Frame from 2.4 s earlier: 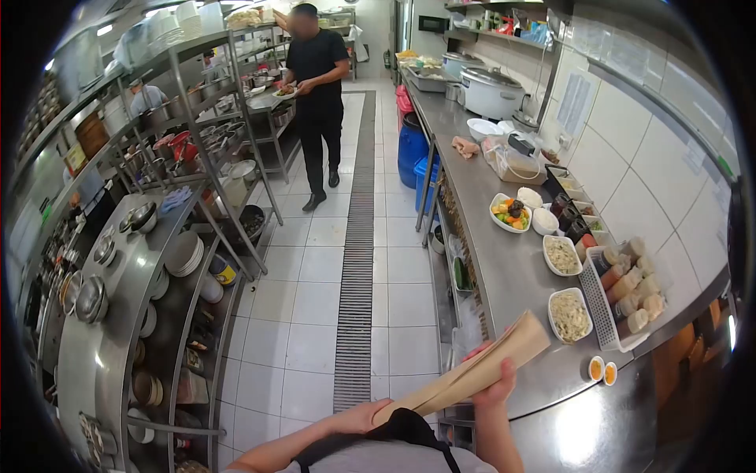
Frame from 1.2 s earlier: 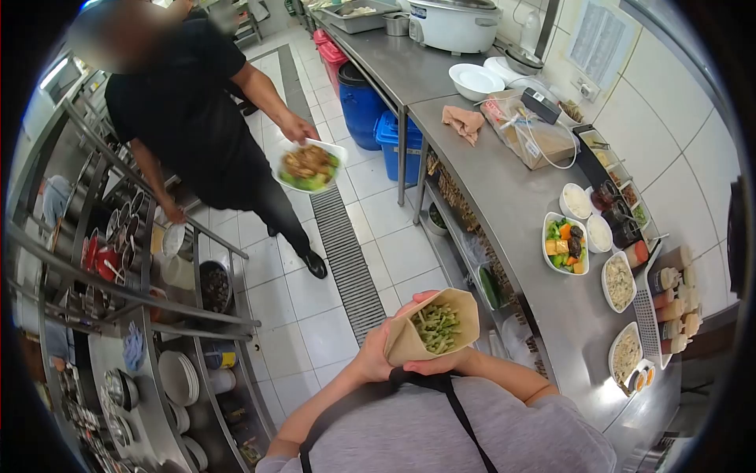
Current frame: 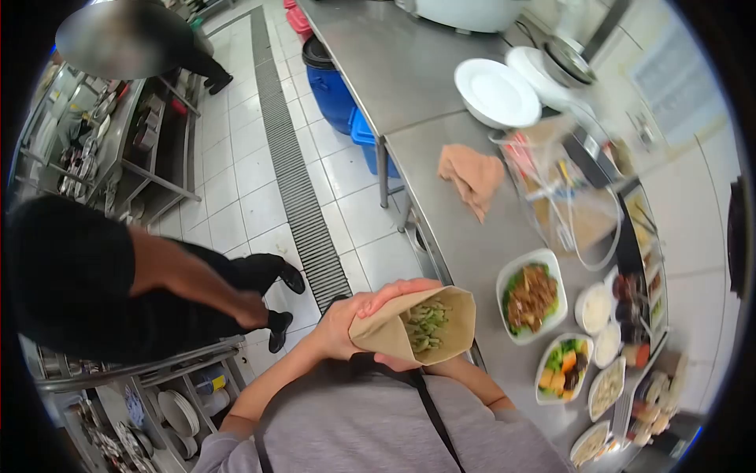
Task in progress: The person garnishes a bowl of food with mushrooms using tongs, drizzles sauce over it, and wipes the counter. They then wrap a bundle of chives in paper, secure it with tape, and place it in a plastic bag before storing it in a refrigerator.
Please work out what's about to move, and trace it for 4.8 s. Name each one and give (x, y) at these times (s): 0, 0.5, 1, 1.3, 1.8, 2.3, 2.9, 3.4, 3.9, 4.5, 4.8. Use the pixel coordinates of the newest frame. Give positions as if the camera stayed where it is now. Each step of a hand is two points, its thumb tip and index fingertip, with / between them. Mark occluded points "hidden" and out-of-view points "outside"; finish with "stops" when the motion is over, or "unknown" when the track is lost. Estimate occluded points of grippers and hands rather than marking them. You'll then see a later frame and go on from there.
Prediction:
brown paper-wrapped chive bundle: (416, 328) (194, 81) (199, 13) (193, 1) outside outside outside outside outside outside outside
left hand: (382, 343)/(383, 297) (222, 71)/(222, 64) (207, 11)/(195, 10) (203, 1)/outside outside outside outside outside outside outside outside
right hand: (370, 357)/(400, 283) (225, 105)/(229, 66) (212, 17)/(213, 6) outside outside outside outside outside outside outside outside

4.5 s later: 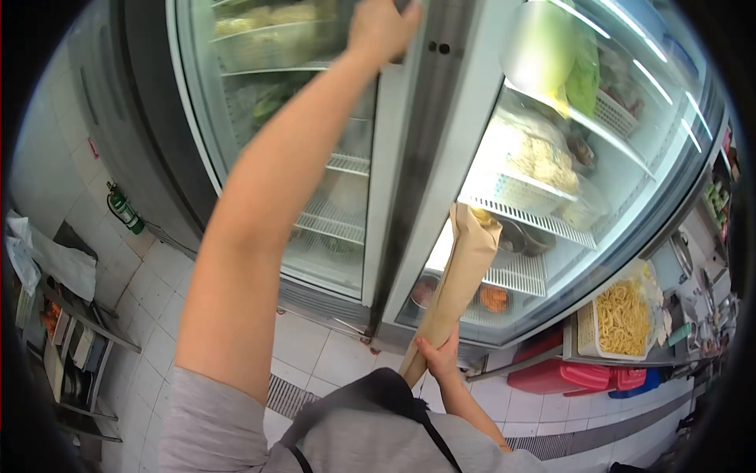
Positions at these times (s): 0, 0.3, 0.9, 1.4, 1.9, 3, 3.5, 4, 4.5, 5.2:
brown paper-wrapped chive bundle: (452, 290) (466, 281) (360, 237) (256, 194) (238, 165) (165, 229) (122, 372) (77, 349) (59, 300) (30, 292)
glass refrigerator door: (301, 136) (301, 144) (126, 231) (143, 237) stops
left hand: (414, 7)/outside outside unknown
right hand: (417, 339)/(440, 313) (440, 335)/(455, 304) (371, 294)/(370, 259) (267, 246)/(267, 208) (247, 226)/(251, 199) (154, 223)/(150, 199) (141, 402)/(127, 391) (88, 378)/(86, 369) (60, 323)/(63, 316) (30, 310)/(32, 294)

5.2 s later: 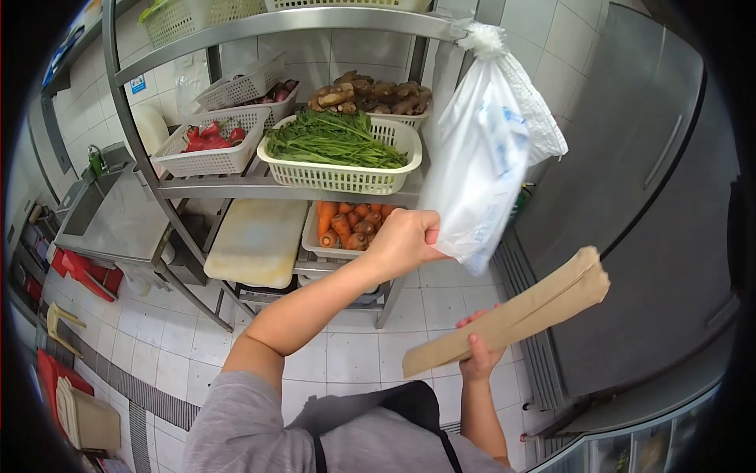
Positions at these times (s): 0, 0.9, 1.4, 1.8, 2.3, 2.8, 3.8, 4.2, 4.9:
brown paper-wrapped chive bundle: (514, 317) (502, 291) (474, 387) (559, 407) (565, 457) outside hidden hidden hidden
translucent plastic bag: (455, 195) (437, 203) (431, 338) (448, 373) (505, 402) outside hidden hidden hidden
left hand: (437, 245)/(427, 244) (420, 303)/(421, 301) (432, 332)/(447, 299) (424, 299)/(439, 308) (513, 312)/(511, 317) (557, 430)/(551, 435) unknown
right hand: (469, 334)/(495, 305) (455, 326)/(474, 278) (448, 421)/(468, 360) (519, 443)/(536, 403) outside/(550, 447) outside unknown

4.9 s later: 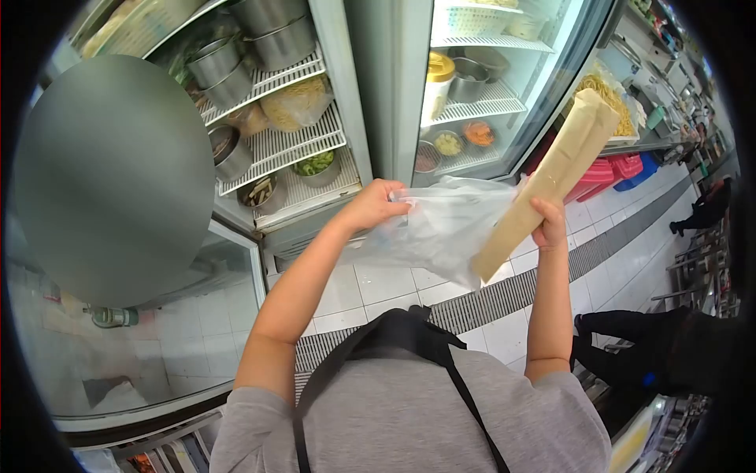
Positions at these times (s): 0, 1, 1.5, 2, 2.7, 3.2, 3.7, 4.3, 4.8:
brown paper-wrapped chive bundle: (546, 187) (357, 172) (327, 249) (406, 254) (345, 258) (419, 251) (368, 259) (320, 279) (310, 74)
translucent plastic bag: (443, 231) (379, 178) (308, 217) (405, 224) (327, 239) (394, 241) (362, 254) (312, 266) (307, 89)
left hand: (408, 210)/(407, 205) (341, 85)/(363, 89) (173, 136)/(177, 132) (399, 239)/(353, 148) (283, 182)/(279, 178) (385, 230)/(371, 198) (339, 235)/(337, 193) (306, 233)/(310, 226) (247, 132)/(245, 120)
right hand: (533, 200)/(529, 176) (387, 190)/(385, 163) (441, 166)/(450, 145) (283, 93)/(279, 75) (318, 272)/(279, 213) (260, 257)/(266, 248) (322, 172)/(322, 189) (359, 164)/(379, 165) (258, 234)/(249, 243)

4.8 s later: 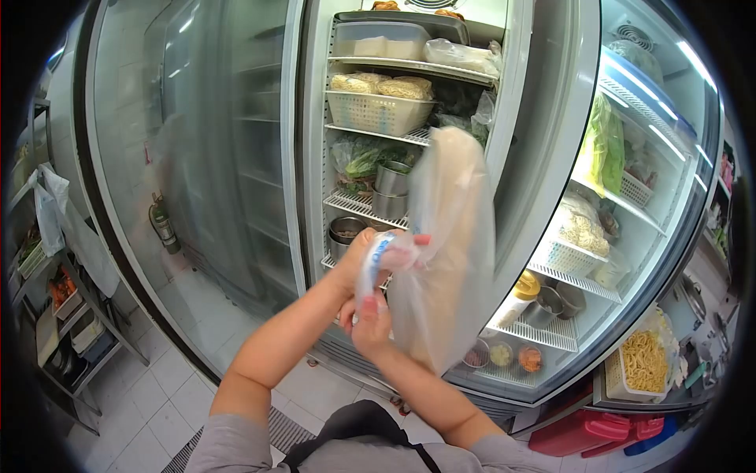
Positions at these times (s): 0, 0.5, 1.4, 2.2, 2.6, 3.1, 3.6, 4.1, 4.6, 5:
brown paper-wrapped chive bundle: (446, 248) (452, 248) (446, 381) (408, 357) (400, 337) (342, 346) (334, 335) (321, 263) (330, 197) (330, 177)
translucent plastic bag: (441, 254) (446, 250) (435, 381) (402, 356) (394, 336) (341, 345) (334, 335) (320, 261) (329, 196) (328, 173)
left hand: (408, 252)/(409, 246) (353, 260)/(357, 253) (390, 395)/(390, 388) (398, 342)/(394, 334) (404, 310)/(403, 302) (393, 360)/(389, 353) (367, 367)/(367, 356) (344, 239)/(336, 240) (342, 197)/(340, 191) (318, 197)/(319, 191)
right hand: (363, 298)/(352, 298) (392, 198)/(371, 182) (416, 362)/(418, 361) (403, 348)/(402, 340) (417, 304)/(418, 294) (394, 357)/(397, 340) (370, 358)/(367, 331) (357, 302)/(360, 289) (342, 264)/(331, 262) (333, 203)/(340, 199)

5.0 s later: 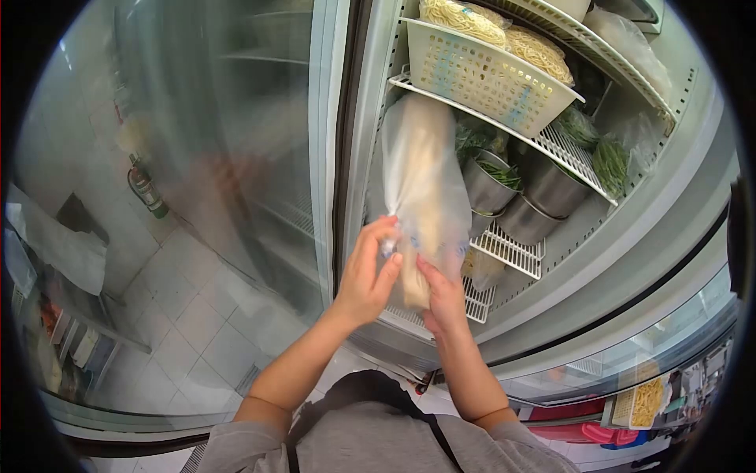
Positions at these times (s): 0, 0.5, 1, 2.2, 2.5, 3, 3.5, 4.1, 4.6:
brown paper-wrapped chive bundle: (419, 207) (425, 173) (415, 135) (486, 207) (437, 167) (415, 118) (421, 115) (421, 115) hidden
glass refrigerator door: (177, 207) (177, 207) (177, 207) (177, 207) (177, 207) (177, 207) (177, 207) (230, 255) (597, 310)
translucent plastic bag: (422, 203) (432, 161) (421, 131) (493, 209) (439, 162) (407, 114) (420, 115) (420, 115) hidden
bag of leafy greens: hidden hidden hidden (424, 118) (434, 129) (450, 150) (450, 150) (450, 150) hidden
left hand: (403, 258)/(400, 238) (425, 159)/(433, 157) (365, 230)/(358, 205) (465, 160)/(440, 127) (446, 161)/(429, 130) (438, 167)/(423, 140) (313, 413)/(314, 401) (222, 402)/(232, 393) (427, 425)/(424, 430)
right hand: (422, 258)/(425, 236) (402, 224)/(434, 173) (429, 165)/(444, 136) (512, 267)/(523, 233) (451, 196)/(469, 172) (423, 98)/(436, 95) (439, 141)/(448, 128) (460, 398)/(458, 385) (509, 472)/(524, 419)

